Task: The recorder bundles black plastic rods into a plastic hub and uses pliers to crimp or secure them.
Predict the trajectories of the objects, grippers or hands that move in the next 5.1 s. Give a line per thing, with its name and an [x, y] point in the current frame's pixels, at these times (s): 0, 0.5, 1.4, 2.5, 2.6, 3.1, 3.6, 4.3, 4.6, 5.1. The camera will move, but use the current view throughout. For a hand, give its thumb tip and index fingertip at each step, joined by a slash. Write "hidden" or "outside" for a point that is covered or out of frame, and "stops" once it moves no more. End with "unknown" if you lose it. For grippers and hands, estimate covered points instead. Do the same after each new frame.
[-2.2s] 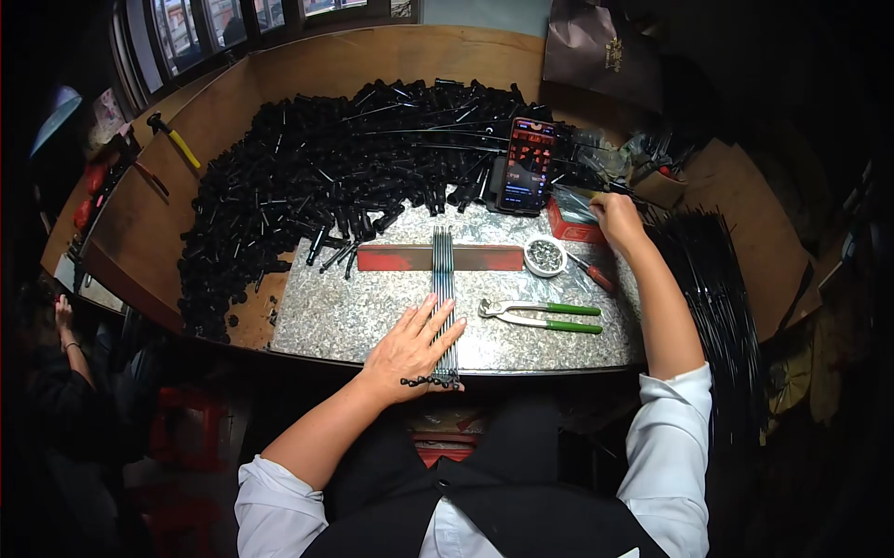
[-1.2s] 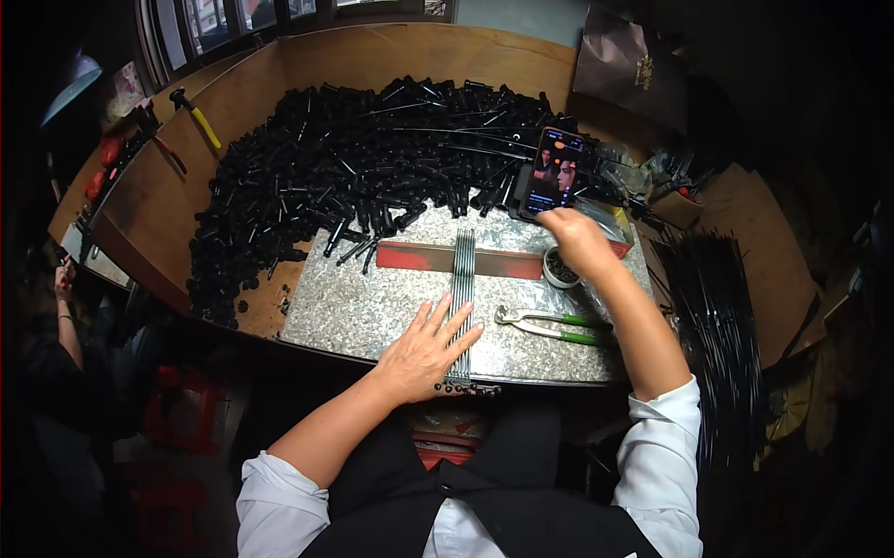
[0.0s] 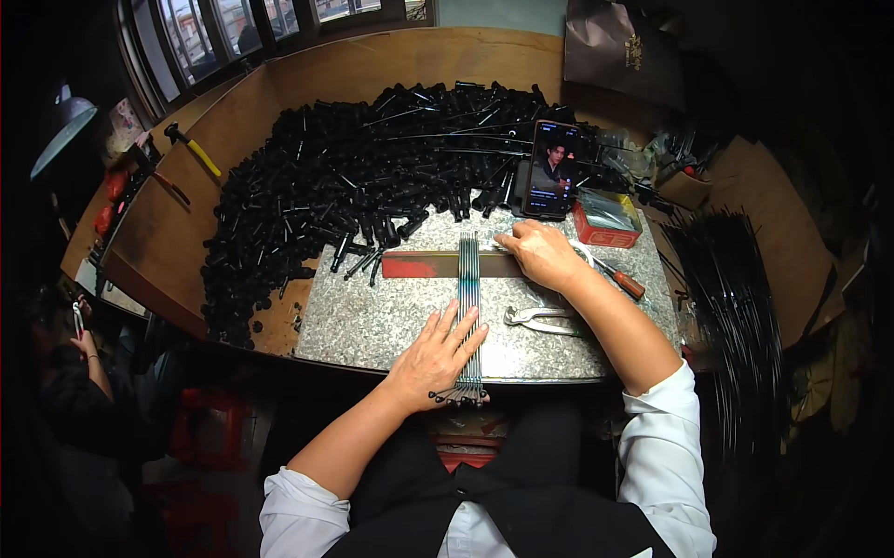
left hand: [482, 383]/[484, 326] [458, 358]/[484, 326] [468, 372]/[487, 325] [485, 391]/[482, 325] [474, 380]/[484, 325] [461, 368]/[485, 324] [458, 366]/[485, 324] [483, 389]/[481, 326] [459, 361]/[483, 324] unknown
right hand: [517, 249]/[501, 237] [515, 243]/[510, 240] [498, 238]/[500, 227] [616, 208]/[611, 202] [586, 215]/[579, 207] [518, 245]/[507, 235] [518, 244]/[511, 236] [515, 246]/[505, 235] stops

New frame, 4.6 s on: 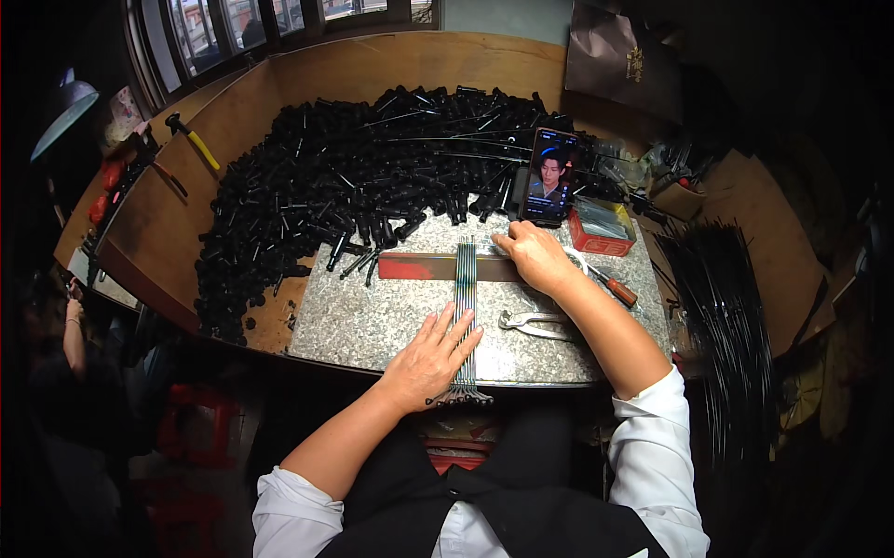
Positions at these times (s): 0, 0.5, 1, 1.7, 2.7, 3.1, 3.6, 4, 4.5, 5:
right hand: [511, 251]/[500, 239] [512, 250]/[500, 239] [509, 250]/[499, 239] [509, 246]/[493, 234] [505, 248]/[488, 234] [502, 247]/[487, 232] [502, 246]/[485, 232] [500, 246]/[483, 232] [504, 246]/[491, 230] [619, 223]/[616, 224]

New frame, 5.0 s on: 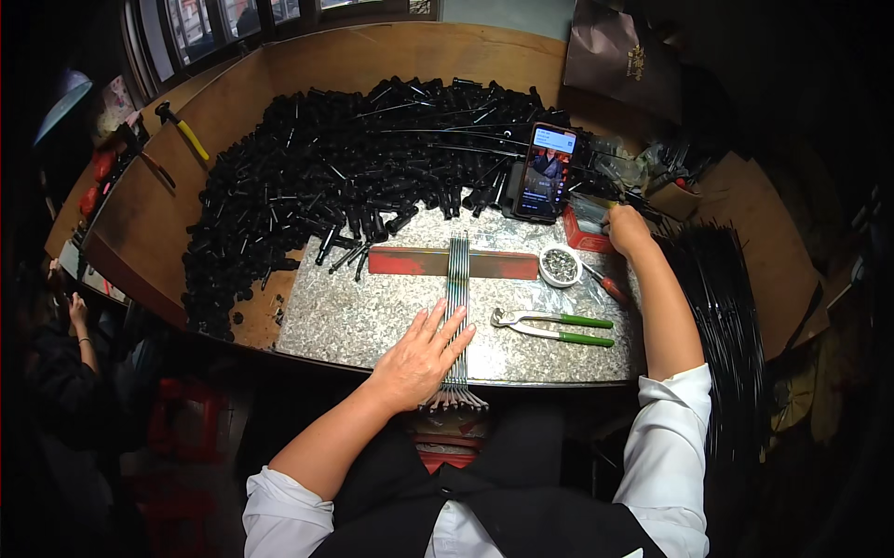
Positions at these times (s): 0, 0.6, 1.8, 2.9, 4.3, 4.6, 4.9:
bundle of thin black rods: [457, 311] [457, 312] [456, 366] [455, 378] [460, 385] [487, 388] [541, 353]
thin metal wire: hidden hidden [513, 364] [508, 376] [429, 420] hidden hidden
left hand: [445, 360]/[470, 326] [444, 362]/[471, 325] [483, 376]/[495, 354] [500, 410]/[509, 381] [475, 422]/[479, 366] [474, 413]/[487, 351] [513, 388]/[510, 364]
right hand: [614, 221]/[610, 222] [612, 225]/[611, 214] [578, 391]/[546, 367] [565, 395]/[539, 378] [482, 424]/[470, 409] [524, 409]/[531, 397] [780, 53]/[784, 125]

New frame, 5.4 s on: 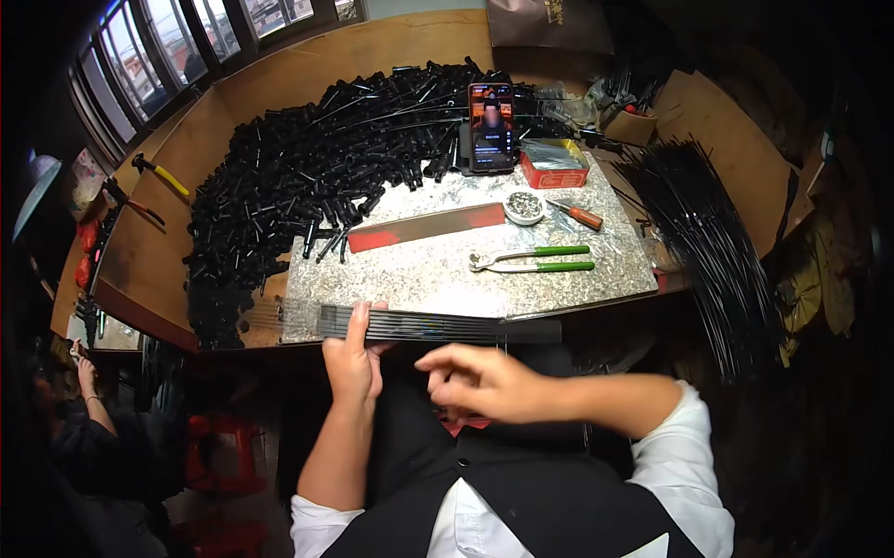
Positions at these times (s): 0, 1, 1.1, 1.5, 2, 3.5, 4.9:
bundle of thin black rods: [398, 326] [468, 334] [462, 349] [451, 367] [492, 330] [469, 367] [453, 374]
left hand: [358, 306]/[369, 304] [398, 338]/[395, 309] [403, 327]/[389, 285] [455, 330]/[434, 247] [483, 334]/[482, 263] [374, 298]/[352, 275] [226, 284]/[229, 281]
right hand: [437, 382]/[421, 364] [446, 370]/[456, 356] [442, 389]/[449, 377] [440, 404]/[447, 391] [473, 367]/[450, 358] [447, 336]/[445, 343] [442, 339]/[443, 351]

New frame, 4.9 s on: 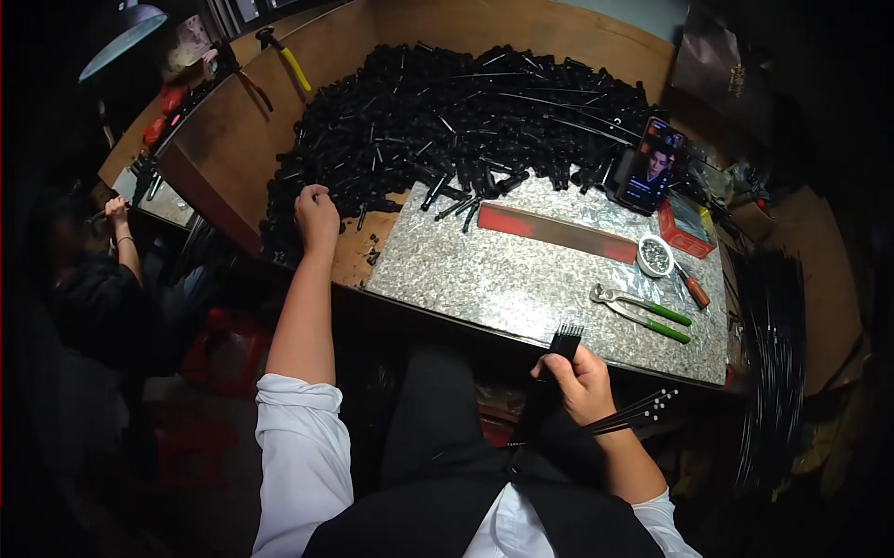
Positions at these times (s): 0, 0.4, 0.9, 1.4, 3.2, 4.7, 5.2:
left hand: [326, 193]/[330, 191] [363, 218]/[355, 222] [433, 215]/[428, 216] [399, 204]/[398, 184] [541, 297]/[549, 276] stops

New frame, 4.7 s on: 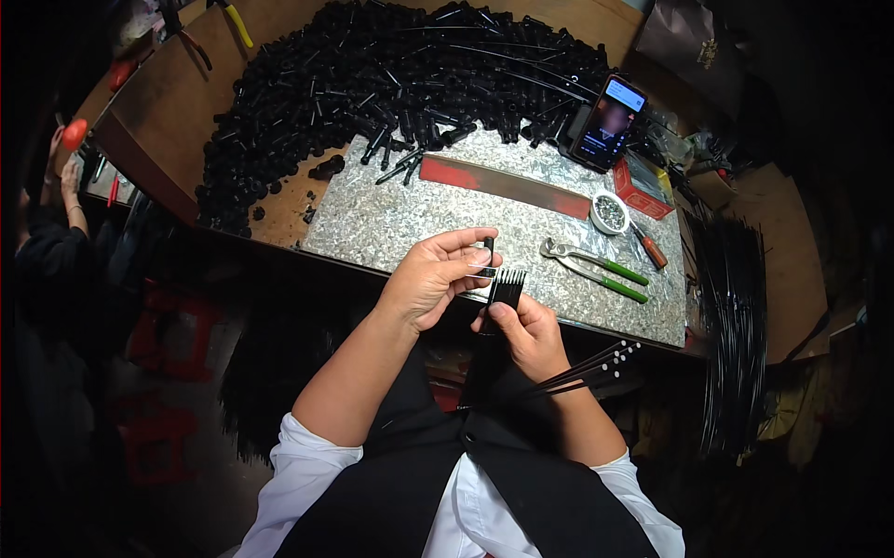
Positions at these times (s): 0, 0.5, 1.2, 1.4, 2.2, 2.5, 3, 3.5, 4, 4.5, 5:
black plastic hub: [486, 261] [486, 258] [491, 267] [492, 269] [489, 270] [488, 268] [484, 269] [487, 273] [484, 272] [478, 274] [473, 279]
left hand: [485, 254]/[493, 234] [483, 252]/[492, 232] [483, 266]/[499, 248] [478, 274]/[494, 258] [481, 290]/[494, 266] [483, 289]/[496, 266] [484, 286]/[488, 264] [482, 288]/[493, 269] [482, 291]/[490, 277] [466, 280]/[491, 279] [460, 281]/[490, 279]
right hand: [496, 304]/[483, 314] [495, 304]/[483, 313] [490, 311]/[481, 314] [490, 312]/[482, 317] [488, 313]/[480, 318] [488, 312]/[482, 315] [484, 315]/[478, 316] [485, 315]/[478, 309] [479, 318]/[477, 310] stops

